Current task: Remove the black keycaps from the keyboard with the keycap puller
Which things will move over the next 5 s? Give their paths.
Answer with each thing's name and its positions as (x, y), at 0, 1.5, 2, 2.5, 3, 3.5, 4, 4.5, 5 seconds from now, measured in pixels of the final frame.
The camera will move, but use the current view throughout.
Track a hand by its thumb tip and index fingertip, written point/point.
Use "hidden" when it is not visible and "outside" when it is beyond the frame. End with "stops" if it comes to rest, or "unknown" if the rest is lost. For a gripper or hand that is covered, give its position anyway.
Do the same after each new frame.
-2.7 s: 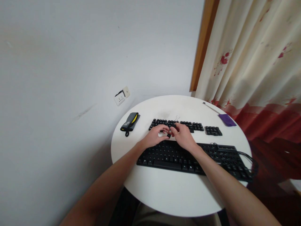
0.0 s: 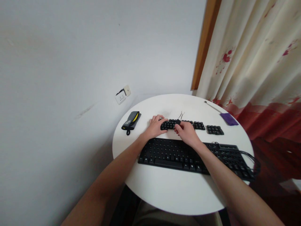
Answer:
wire keycap puller with black handle: (178, 122) (168, 143) (169, 148) stops
left hand: (166, 132)/(168, 121) (170, 133)/(171, 133) (157, 120)/(158, 121) (159, 137)/(160, 133) (159, 134)/(160, 135) (161, 133)/(160, 135) (162, 130)/(165, 129) (166, 137)/(165, 135) (166, 134)/(165, 137)
right hand: (176, 125)/(175, 130) (168, 146)/(174, 150) (172, 154)/(177, 153) (171, 153)/(176, 153) stops

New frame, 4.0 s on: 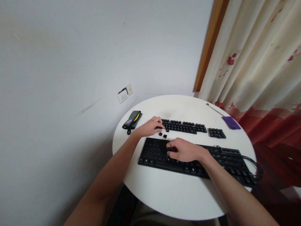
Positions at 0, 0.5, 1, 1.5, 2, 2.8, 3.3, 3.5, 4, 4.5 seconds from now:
left hand: (163, 131)/(166, 130) (167, 138)/(166, 136) (168, 135)/(166, 138) (161, 136)/(162, 133) (162, 135)/(162, 134) (162, 133)/(163, 132) (162, 133)/(164, 127) (162, 132)/(164, 126) (161, 132)/(165, 124) (166, 138)/(166, 136)

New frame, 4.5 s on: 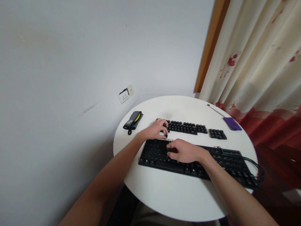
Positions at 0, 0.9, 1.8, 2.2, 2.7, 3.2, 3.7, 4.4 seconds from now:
left hand: (167, 139)/(167, 136) (165, 134)/(167, 129) (165, 132)/(169, 123) (167, 134)/(171, 127) (168, 134)/(170, 131) (160, 130)/(164, 121) (162, 132)/(165, 117) (164, 132)/(166, 116)

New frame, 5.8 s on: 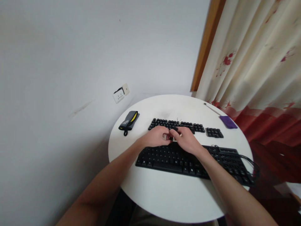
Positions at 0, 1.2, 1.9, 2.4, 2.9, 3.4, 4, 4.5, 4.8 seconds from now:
wire keycap puller with black handle: (176, 129) (189, 120) (183, 123) (174, 145) (174, 149) (180, 135) (185, 127) (192, 124) (192, 124)
black keycap: (171, 138) (168, 131) (167, 131) (168, 130) (168, 130) (168, 130) hidden hidden hidden
black keycap: hidden hidden hidden hidden hidden (176, 146) (177, 135) (174, 131) (171, 133)
left hand: (171, 142)/(170, 142) (169, 135)/(169, 132) (168, 133)/(169, 125) (168, 148)/(169, 148) (170, 168)/(169, 158) (174, 150)/(174, 148) (177, 138)/(180, 137) (174, 133)/(174, 131) (173, 136)/(172, 135)
right hand: (171, 131)/(174, 139) (184, 119)/(181, 127) (179, 122)/(178, 131) (171, 149)/(173, 157) (172, 153)/(177, 159) (174, 135)/(175, 145) (180, 126)/(177, 131) (189, 121)/(184, 126) (189, 121)/(184, 126)

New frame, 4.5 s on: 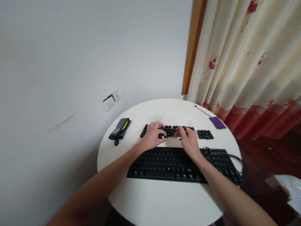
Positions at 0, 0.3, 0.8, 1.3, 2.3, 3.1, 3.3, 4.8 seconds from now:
wire keycap puller with black handle: (183, 129) (183, 128) (184, 129) (183, 129) (176, 155) (175, 159) (171, 155) (179, 131)
black keycap: hidden hidden hidden hidden (168, 168) (168, 168) (168, 168) (173, 141)
left hand: (166, 139)/(166, 137) (166, 142)/(165, 141) (165, 142)/(166, 131) (164, 140)/(165, 130) (162, 156)/(167, 161) (165, 168)/(168, 165) (165, 168)/(165, 163) (172, 143)/(175, 141)
right hand: (180, 126)/(176, 131) (180, 126)/(175, 131) (179, 126)/(175, 131) (178, 127)/(174, 132) (169, 161)/(173, 168) (172, 166)/(178, 170) (169, 161)/(175, 166) (176, 131)/(175, 136)

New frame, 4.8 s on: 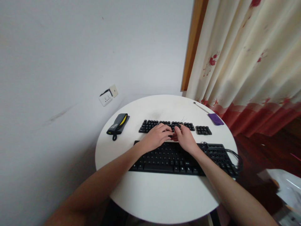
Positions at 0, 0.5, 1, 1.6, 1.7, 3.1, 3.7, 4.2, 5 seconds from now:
wire keycap puller with black handle: (178, 127) (178, 127) (178, 127) (178, 127) (178, 127) (184, 123) stops
black keycap: (172, 137) (171, 138) (170, 137) (171, 137) (171, 137) (166, 134) stops
left hand: (171, 138)/(174, 136) (171, 139)/(173, 136) (171, 140)/(173, 137) (171, 139)/(173, 136) (171, 139)/(173, 136) (166, 136)/(167, 127) (165, 135)/(166, 125) (165, 135)/(166, 125) (164, 170)/(173, 142)
right hand: (175, 127)/(174, 131) (174, 127)/(173, 131) (173, 127)/(173, 133) (175, 127)/(174, 133) (175, 127)/(174, 133) (180, 122)/(178, 128) stops

